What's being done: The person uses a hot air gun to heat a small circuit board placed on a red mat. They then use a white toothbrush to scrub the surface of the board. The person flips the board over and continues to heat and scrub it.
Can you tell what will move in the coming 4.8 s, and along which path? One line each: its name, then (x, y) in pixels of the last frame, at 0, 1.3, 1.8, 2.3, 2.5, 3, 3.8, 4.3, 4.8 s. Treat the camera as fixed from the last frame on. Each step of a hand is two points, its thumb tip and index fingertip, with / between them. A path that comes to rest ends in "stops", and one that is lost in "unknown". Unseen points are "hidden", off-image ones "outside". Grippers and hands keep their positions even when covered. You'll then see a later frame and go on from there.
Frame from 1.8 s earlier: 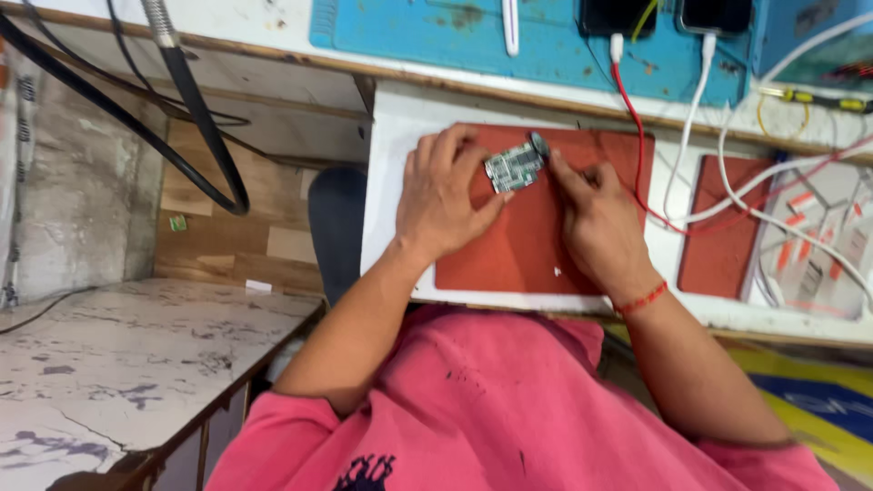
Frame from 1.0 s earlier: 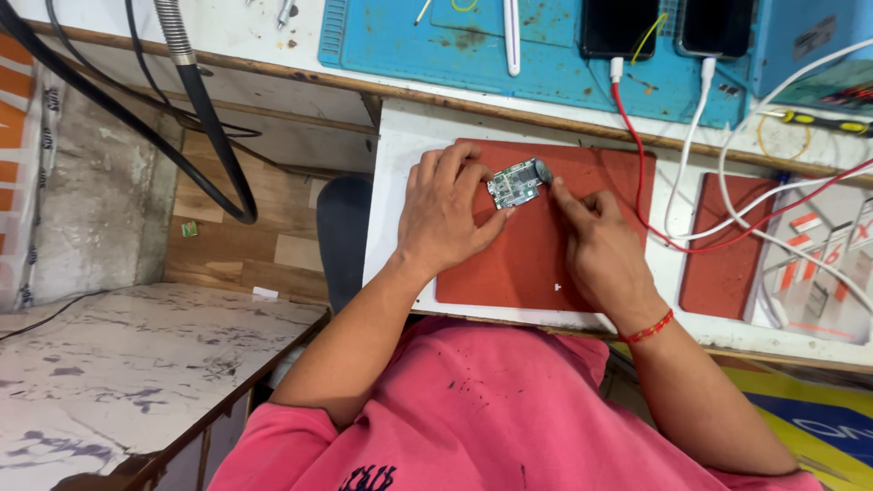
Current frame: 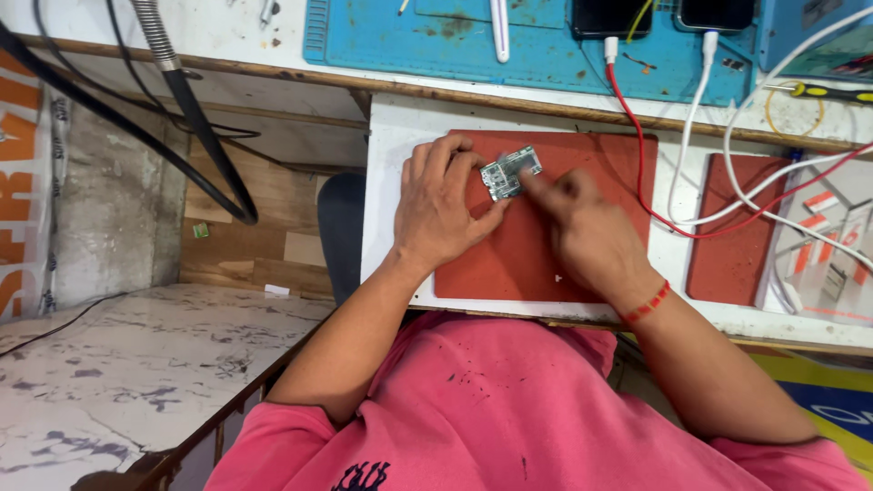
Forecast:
small green circuit board: (510, 173) (505, 180) (502, 182) (572, 267) (572, 267) (572, 267) (572, 267) (572, 267) (511, 153)
purple and teal toothbrush: (527, 181) (511, 187) (526, 176) (650, 244) (680, 297) (671, 328) (635, 189) stops
black hot air gun with hose: hidden hidden hidden hidden outside outside (411, 247) (405, 181) (415, 193)
left hand: (501, 205)/(480, 164) (499, 204)/(479, 167) (502, 204)/(480, 174) (496, 177)/(469, 148) (379, 40)/(322, 8) (352, 33)/(333, 13) (459, 249)/(455, 211) (443, 155)/(452, 148) (462, 172)/(461, 154)
right hand: (560, 215)/(524, 174) (555, 226)/(517, 186) (568, 217)/(526, 178) (651, 254)/(658, 217) (673, 309)/(683, 294) (656, 336)/(677, 321) (463, 254)/(467, 204) (557, 177)/(544, 138) (552, 178)/(539, 136)

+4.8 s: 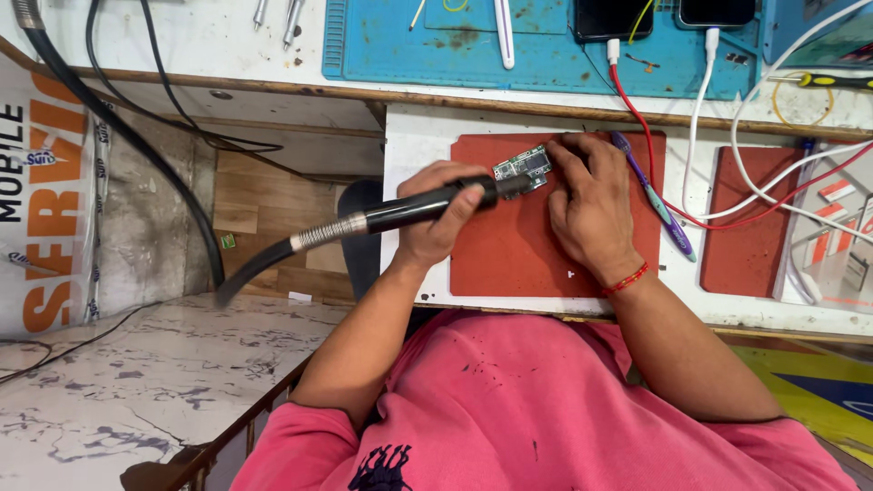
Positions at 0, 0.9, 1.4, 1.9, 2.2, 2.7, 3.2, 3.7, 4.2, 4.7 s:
small green circuit board: (522, 170) (518, 202) (515, 233) (528, 242) (530, 238) (512, 230) (509, 233) (525, 220) (522, 215) (508, 220)
black hot air gun with hose: (430, 205) (428, 199) (407, 205) (416, 209) (420, 213) (416, 203) (407, 203) (406, 203) (419, 219) (413, 215)
left hand: (474, 184)/(474, 167) (478, 183)/(471, 168) (457, 184)/(455, 171) (461, 186)/(460, 173) (468, 193)/(464, 174) (472, 193)/(467, 179) (465, 184)/(458, 169) (456, 183)/(455, 167) (463, 193)/(462, 179) (466, 202)/(462, 184)
right hand: (563, 187)/(549, 147) (553, 180)/(534, 143) (547, 183)/(533, 152) (548, 183)/(532, 155) (548, 184)/(533, 157) (548, 182)/(530, 156) (550, 178)/(532, 152) (551, 175)/(532, 147) (543, 182)/(525, 149) (539, 183)/(524, 154)

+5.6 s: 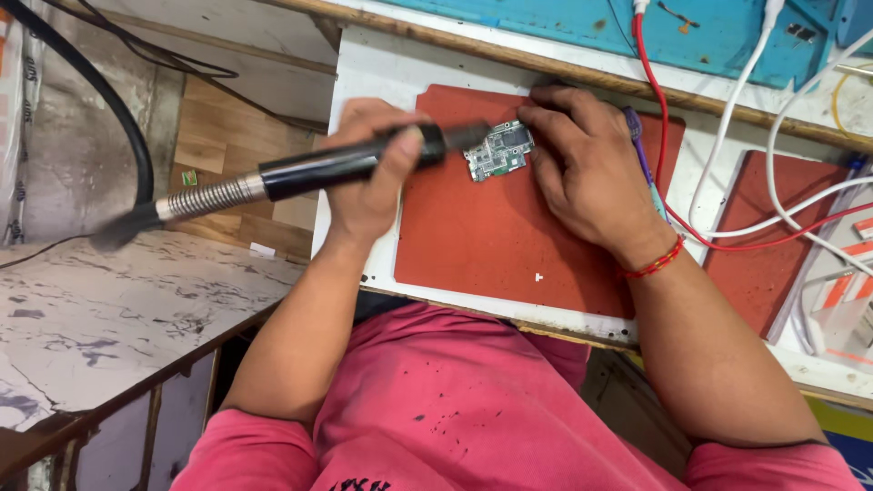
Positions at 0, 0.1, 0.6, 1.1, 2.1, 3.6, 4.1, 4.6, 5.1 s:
black hot air gun with hose: (352, 161) (360, 171) (375, 177) (374, 173) (372, 173) (345, 179) (351, 183) (366, 191) (378, 202)
left hand: (424, 155)/(429, 138) (425, 151)/(428, 128) (438, 160)/(438, 139) (439, 159)/(438, 135) (437, 162)/(434, 134) (413, 169)/(412, 150) (424, 171)/(417, 140) (439, 185)/(422, 147) (446, 198)/(432, 161)
right hand: (536, 153)/(522, 113) (537, 151)/(523, 112) (535, 153)/(521, 114) (534, 150)/(519, 113) (529, 154)/(516, 115) (517, 183)/(512, 113) (544, 161)/(526, 107) (536, 160)/(522, 119) (533, 163)/(523, 122)

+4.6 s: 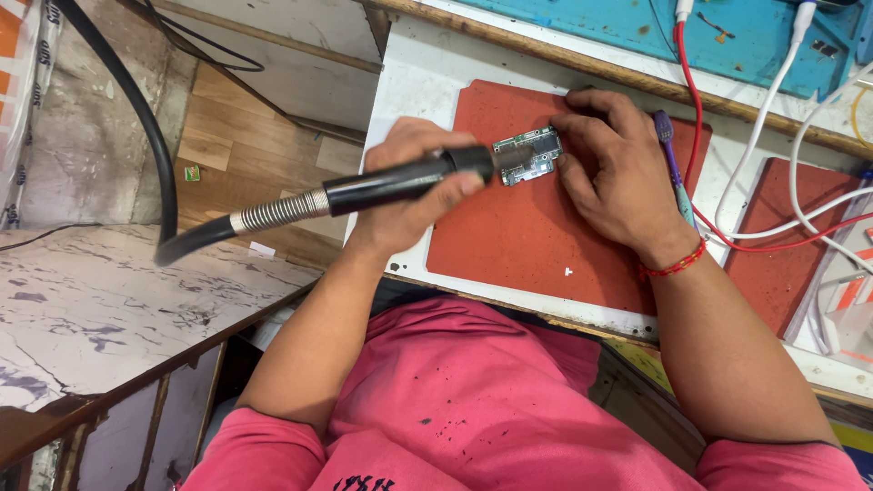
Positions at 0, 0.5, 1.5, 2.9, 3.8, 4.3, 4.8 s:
small green circuit board: (527, 155) (528, 152) (549, 144) (536, 156) (534, 139) (530, 148) (529, 148)
black hot air gun with hose: (406, 180) (417, 192) (400, 174) (414, 189) (409, 183) (421, 191) (419, 193)
left hand: (480, 178)/(465, 140) (487, 191)/(473, 154) (470, 170)/(459, 141) (479, 188)/(468, 150) (476, 174)/(464, 142) (488, 187)/(475, 147) (488, 193)/(475, 159)

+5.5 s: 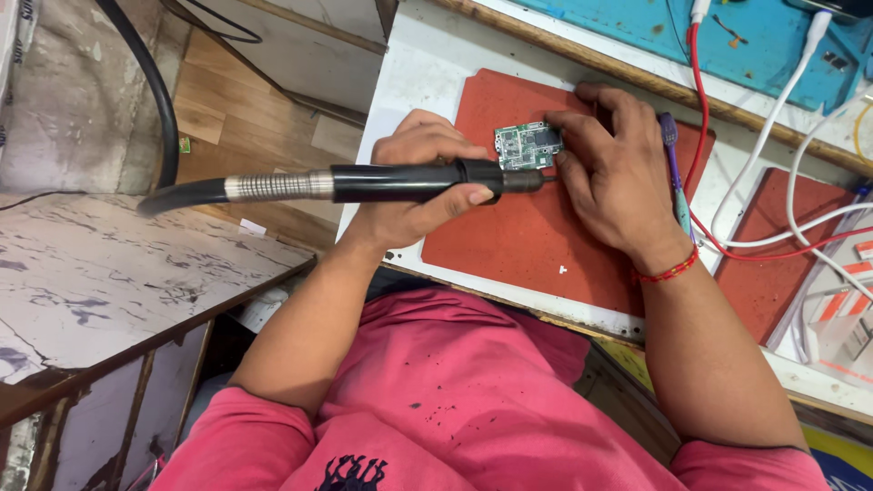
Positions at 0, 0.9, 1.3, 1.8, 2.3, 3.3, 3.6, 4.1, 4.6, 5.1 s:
small green circuit board: (528, 146) (539, 142) (543, 136) (543, 139) (535, 140) stops
black hot air gun with hose: (416, 181) (396, 158) (409, 181) (399, 158) (392, 149) (404, 172) (406, 176) (403, 168) (391, 167) (369, 170)
left hand: (484, 189)/(474, 153) (470, 159)/(459, 132) (479, 177)/(469, 141) (469, 165)/(463, 140) (467, 152)/(457, 125) (477, 172)/(468, 136) (476, 174)/(465, 142) (467, 160)/(453, 124) (454, 147)/(446, 123) (437, 167)/(429, 131)
right hand: (565, 155)/(555, 116) (576, 155)/(569, 115) (577, 145)/(577, 104) (576, 147)/(573, 102) (572, 149)/(569, 110) (569, 154)/(567, 120) (570, 152)/(569, 122) (568, 148)/(568, 101) (536, 163)/(551, 117) (555, 166)/(556, 119)

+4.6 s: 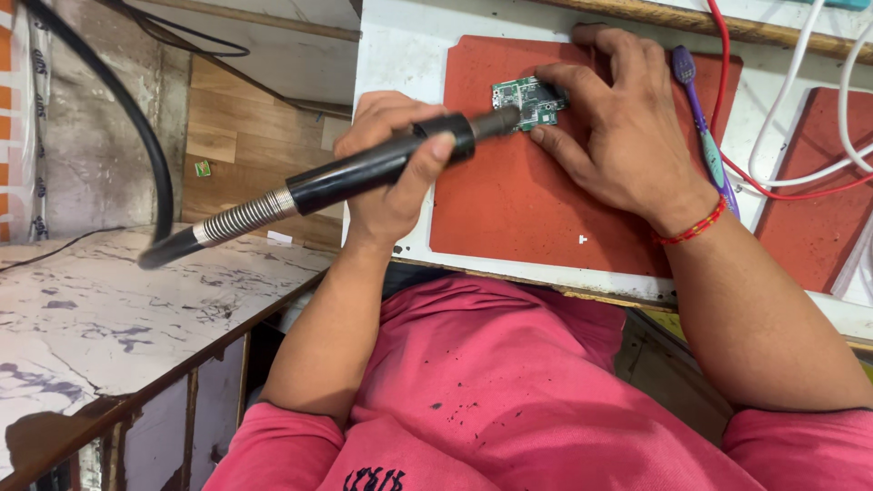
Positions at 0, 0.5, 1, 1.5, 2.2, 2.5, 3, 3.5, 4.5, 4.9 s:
black hot air gun with hose: (381, 165) (357, 173) (360, 170) (362, 158) (360, 159) (369, 169) (365, 175) (358, 170) (370, 173) (363, 161)
left hand: (443, 133)/(432, 108) (428, 158)/(415, 120) (438, 164)/(422, 121) (442, 156)/(422, 116) (439, 150)/(421, 118) (447, 160)/(432, 124) (438, 161)/(424, 125) (422, 150)/(408, 113) (441, 155)/(424, 114) (433, 143)/(418, 110)
right hand: (539, 133)/(547, 80) (560, 133)/(553, 82) (558, 139)/(546, 81) (562, 138)/(549, 82) (559, 125)/(553, 61) (561, 127)/(547, 69) (557, 129)/(561, 71) (564, 109)/(571, 66) (568, 107)/(566, 68) (571, 105)/(566, 68)

